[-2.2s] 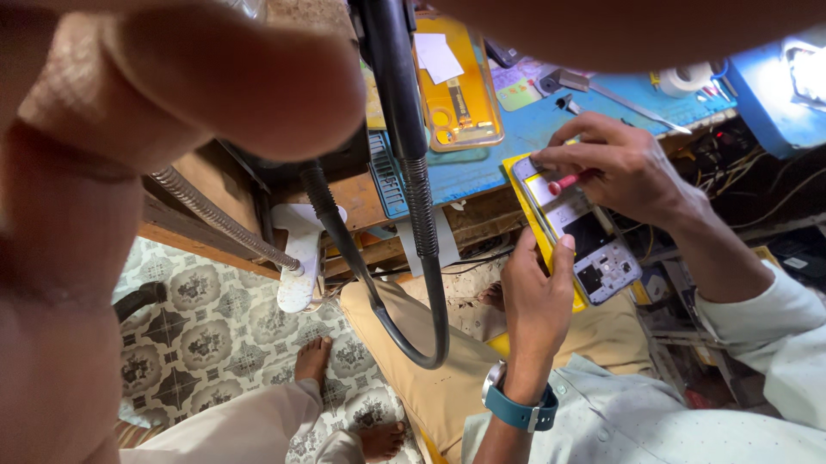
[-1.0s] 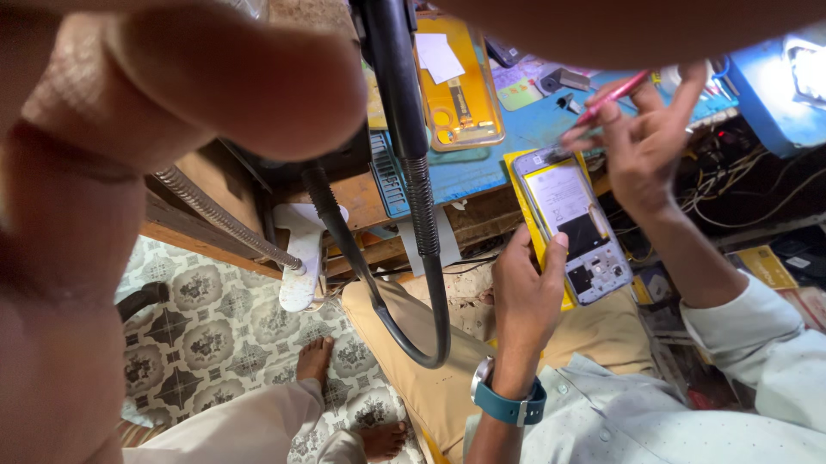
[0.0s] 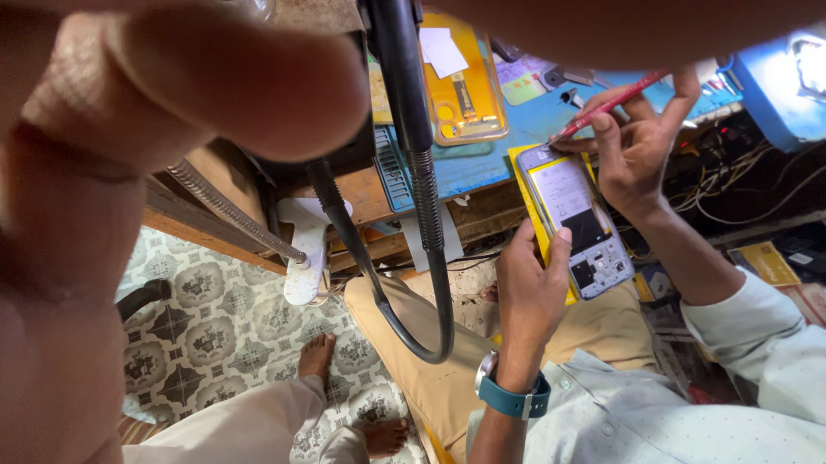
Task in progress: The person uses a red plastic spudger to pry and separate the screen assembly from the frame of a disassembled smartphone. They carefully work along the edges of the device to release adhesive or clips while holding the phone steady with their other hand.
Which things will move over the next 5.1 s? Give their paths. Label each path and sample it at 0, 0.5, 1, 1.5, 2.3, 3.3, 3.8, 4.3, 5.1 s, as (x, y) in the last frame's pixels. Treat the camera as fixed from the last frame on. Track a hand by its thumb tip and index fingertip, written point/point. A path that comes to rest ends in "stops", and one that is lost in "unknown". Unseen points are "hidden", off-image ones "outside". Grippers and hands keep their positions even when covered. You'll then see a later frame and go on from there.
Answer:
thin red screwdriver-like tool: (607, 106) (650, 92) (565, 161) (581, 168) (649, 183) (621, 192) (606, 189) (584, 140) (561, 146)
right hand: (597, 112)/(676, 65) (631, 113)/(673, 72) (558, 160)/(554, 145) (563, 161)/(559, 147) (630, 201)/(617, 183) (623, 199)/(597, 188) (611, 199)/(592, 188) (578, 153)/(577, 142) (559, 150)/(543, 143)

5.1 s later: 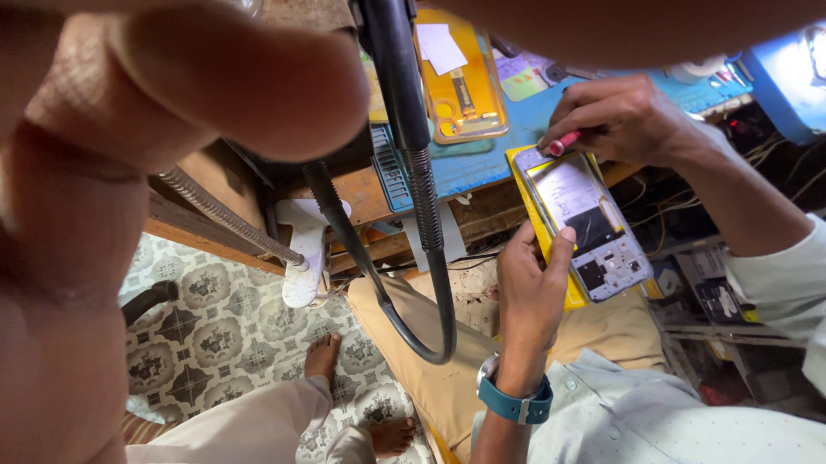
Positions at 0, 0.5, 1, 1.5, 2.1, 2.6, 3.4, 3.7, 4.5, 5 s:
thin red screwdriver-like tool: (565, 142) (573, 99) (588, 104) (588, 104) (593, 98) (578, 110) (576, 105) (572, 96) (576, 95) (574, 110)
right hand: (563, 146)/(547, 139) (579, 123)/(567, 101) (590, 104)/(673, 41) (589, 108)/(662, 50) (583, 115)/(645, 50) (567, 133)/(611, 68) (555, 145)/(594, 64) (550, 139)/(589, 53) (553, 134)/(603, 37) (560, 131)/(631, 57)

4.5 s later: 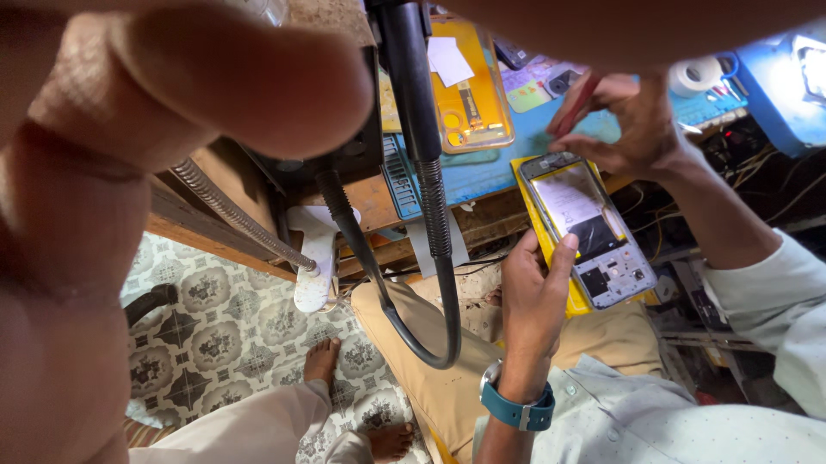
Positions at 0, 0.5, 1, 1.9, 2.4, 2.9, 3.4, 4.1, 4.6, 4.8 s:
opened smartphone with yellow backing pack: (586, 228) (585, 228) (578, 195) (585, 186) stops
thin red screwdriver-like tool: (577, 106) (575, 121) (653, 105) (721, 188) (689, 186) (687, 169) (710, 149) (712, 164) stops
left hand: (572, 237)/(578, 232) (573, 234)/(578, 233) (576, 206)/(573, 204) stops
right hand: (554, 143)/(604, 51) (561, 141)/(631, 71) (618, 120)/(617, 109) (660, 198)/(665, 199) (636, 197)/(638, 187) (668, 201)/(653, 169) (713, 148)/(774, 104) (677, 187)/(791, 155) (674, 180)/(786, 156) (675, 181)/(797, 146)

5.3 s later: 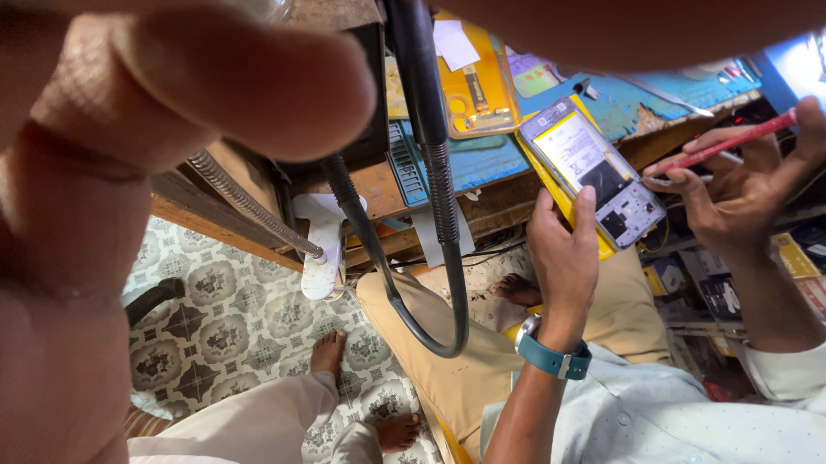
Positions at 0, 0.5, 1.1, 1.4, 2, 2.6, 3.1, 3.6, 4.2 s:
thin red screwdriver-like tool: (718, 148) (697, 148) (694, 150) (694, 150) (688, 151) (689, 150) (690, 157) (687, 157) (692, 165)
right hand: (681, 171)/(802, 123) (667, 166)/(720, 115) (663, 161)/(753, 93) (663, 161)/(753, 90) (655, 161)/(729, 91) (650, 170)/(733, 108) (645, 173)/(737, 104) (646, 177)/(736, 111) (644, 183)/(745, 120)

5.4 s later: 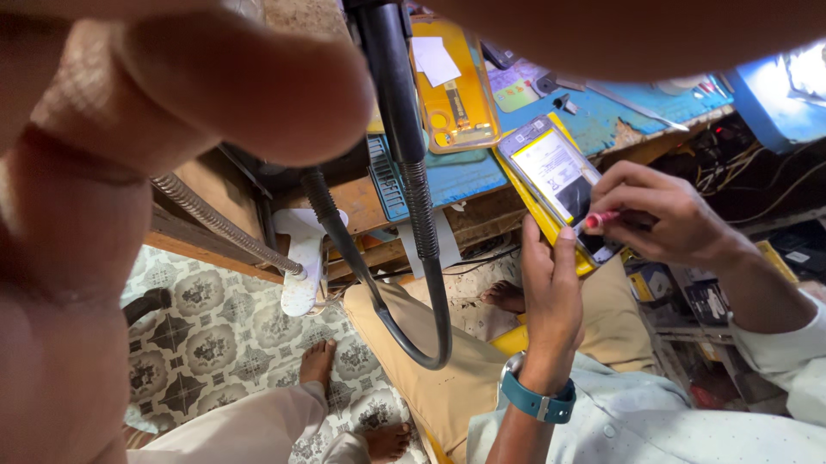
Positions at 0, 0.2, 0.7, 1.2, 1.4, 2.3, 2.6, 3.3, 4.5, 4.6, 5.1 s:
thin red screwdriver-like tool: (601, 220) (599, 212) (602, 226) (602, 192) (702, 169) (646, 180) (649, 183) (653, 179) (618, 193) (622, 199) (614, 194)
left hand: (568, 226)/(566, 204) (567, 227)/(564, 203) (569, 226)/(568, 207) (570, 225)/(568, 203) (570, 226)/(567, 204) (571, 223)/(570, 204) (572, 222)/(571, 202) (579, 227)/(569, 206) (589, 235)/(577, 205) stops
right hand: (599, 226)/(602, 215) (593, 226)/(593, 209) (596, 230)/(585, 215) (616, 218)/(604, 197) (657, 181)/(663, 166) (627, 193)/(709, 138) (631, 200)/(706, 146) (638, 191)/(724, 140) (606, 222)/(641, 152) (603, 226)/(650, 157) (593, 224)/(646, 145)

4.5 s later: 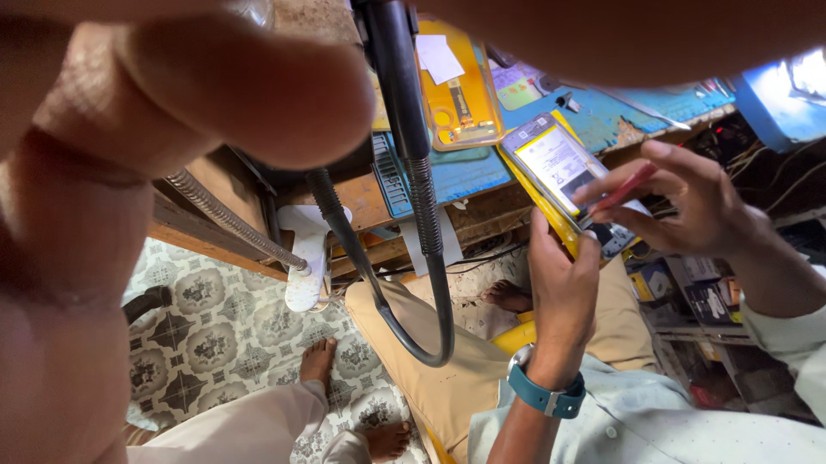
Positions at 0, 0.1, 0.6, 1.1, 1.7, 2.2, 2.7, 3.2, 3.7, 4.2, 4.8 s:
opened smartphone with yellow backing pack: (572, 188) (574, 187) (573, 187) (573, 187) (573, 187) (572, 186) (573, 187) (572, 187) (622, 170) (661, 235) (576, 226)
thin red screwdriver-like tool: (619, 192) (624, 198) (616, 193) (625, 195) (625, 196) (622, 195) (630, 201) (622, 196) (730, 226) (750, 128) (666, 115)
left hand: (591, 234)/(578, 204) (592, 232)/(577, 204) (593, 232)/(577, 200) (591, 229)/(577, 202) (591, 233)/(579, 204) (590, 231)/(576, 202) (593, 232)/(575, 202) (597, 223)/(575, 200) (666, 219)/(590, 182) (503, 238)/(600, 223) (575, 230)/(564, 208)
right hand: (607, 221)/(643, 151) (605, 224)/(652, 156) (595, 222)/(648, 144) (598, 215)/(650, 141) (597, 220)/(651, 144) (599, 222)/(648, 142) (595, 224)/(658, 147) (587, 220)/(651, 155) (742, 218)/(732, 225) (719, 180)/(744, 167) (599, 111)/(606, 101)

